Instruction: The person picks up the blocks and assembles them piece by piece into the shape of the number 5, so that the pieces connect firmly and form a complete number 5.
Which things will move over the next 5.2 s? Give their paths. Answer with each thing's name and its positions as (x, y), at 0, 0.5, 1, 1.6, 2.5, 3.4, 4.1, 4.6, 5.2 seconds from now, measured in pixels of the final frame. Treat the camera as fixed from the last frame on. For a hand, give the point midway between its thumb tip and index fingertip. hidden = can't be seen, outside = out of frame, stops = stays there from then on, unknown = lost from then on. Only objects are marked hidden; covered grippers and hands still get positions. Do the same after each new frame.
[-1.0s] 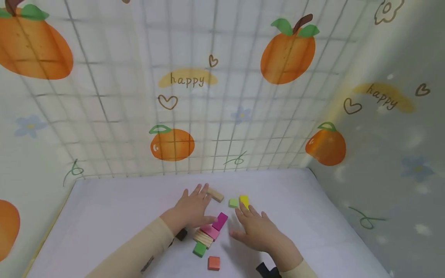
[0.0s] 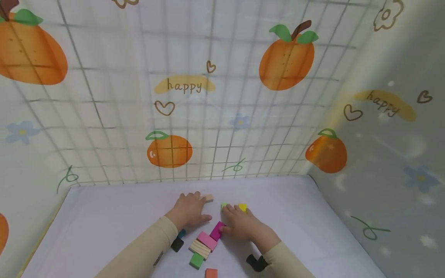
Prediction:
plain long wooden block: hidden hidden hidden hidden (196, 212) (157, 219) (156, 224) stops
pink rectangular block: (207, 240) (207, 240) (207, 240) (207, 240) (207, 240) (207, 240) (195, 220) (189, 215) (186, 207)
left hand: (223, 205) (224, 207) (226, 207) (228, 207) (212, 217) (180, 237) (228, 233) (209, 228) (210, 224)
right hand: (235, 214) (234, 212) (231, 208) (232, 209) (222, 215) (220, 236) (220, 206) (223, 202) (223, 202)

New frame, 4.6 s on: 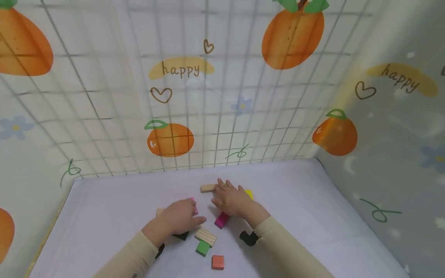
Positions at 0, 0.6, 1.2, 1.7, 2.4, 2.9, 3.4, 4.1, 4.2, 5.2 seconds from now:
pink rectangular block: (193, 205) (190, 197) (192, 192) (197, 191) (197, 190) (197, 190) (197, 190) (197, 190) (197, 190) (198, 195)
left hand: (214, 217) (216, 213) (216, 208) (220, 207) (221, 206) (221, 206) (221, 206) (221, 207) (221, 207) (191, 235)

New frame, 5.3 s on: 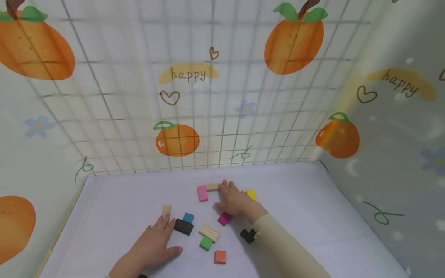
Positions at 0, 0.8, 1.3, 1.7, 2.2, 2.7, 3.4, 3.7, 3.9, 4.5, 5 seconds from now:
striped wood-grain block: (209, 232) (209, 232) (209, 232) (209, 232) (209, 232) (209, 232) (205, 220) (205, 219) (205, 220) (204, 210) (204, 205)
left hand: (195, 231) (233, 241) (226, 196) (225, 198) (224, 197) (229, 205) (232, 239) (229, 239) (228, 242) (228, 227) (226, 218)

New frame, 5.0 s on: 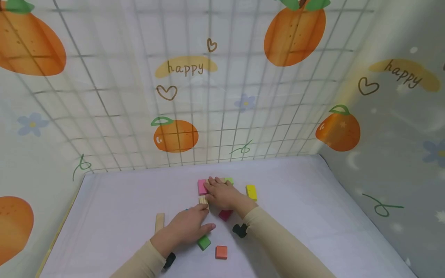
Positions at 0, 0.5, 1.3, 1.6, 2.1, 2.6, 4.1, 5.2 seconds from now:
plain long wooden block: (160, 223) (160, 223) (160, 223) (160, 223) (160, 223) (160, 223) (160, 223) (171, 217)
magenta rectangular block: (225, 215) (225, 215) (225, 215) (225, 215) (225, 215) (225, 215) (223, 211) (206, 256)
green square block: (204, 242) (204, 242) (204, 242) (204, 242) (204, 242) (204, 242) (204, 242) (196, 271)
left hand: (226, 214) (226, 213) (226, 211) (226, 211) (226, 210) (223, 209) (216, 242) (196, 227)
right hand: (219, 187) (220, 187) (220, 187) (219, 187) (219, 187) (219, 187) (241, 217) (223, 249)

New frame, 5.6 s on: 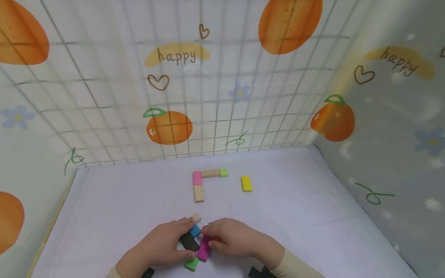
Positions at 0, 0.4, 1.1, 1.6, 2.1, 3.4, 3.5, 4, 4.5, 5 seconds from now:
plain long wooden block: (195, 219) (201, 209) (207, 210) (214, 201) (215, 197) stops
left hand: (212, 232) (217, 227) (221, 235) (223, 206) (221, 195) (221, 198) (221, 198) (221, 198) (217, 202) (213, 229)
right hand: (218, 235) (216, 224) (224, 220) (226, 210) (226, 206) (224, 207) (223, 207) (232, 206) (232, 208) (225, 230)

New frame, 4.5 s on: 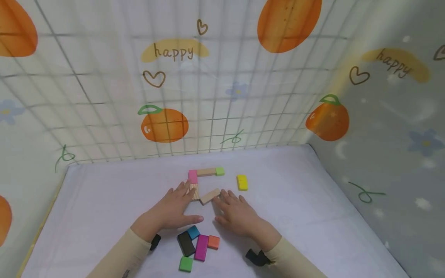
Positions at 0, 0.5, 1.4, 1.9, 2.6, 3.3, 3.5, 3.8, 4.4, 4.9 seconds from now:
orange square block: (213, 242) (213, 243) (231, 208) (229, 201) (227, 192) stops
left hand: (213, 201) (210, 229) (225, 225) (228, 213) (227, 213) unknown
right hand: (228, 207) (221, 229) (249, 211) (244, 205) (247, 201) (242, 197) (242, 196) (242, 196) (252, 190) (257, 194)

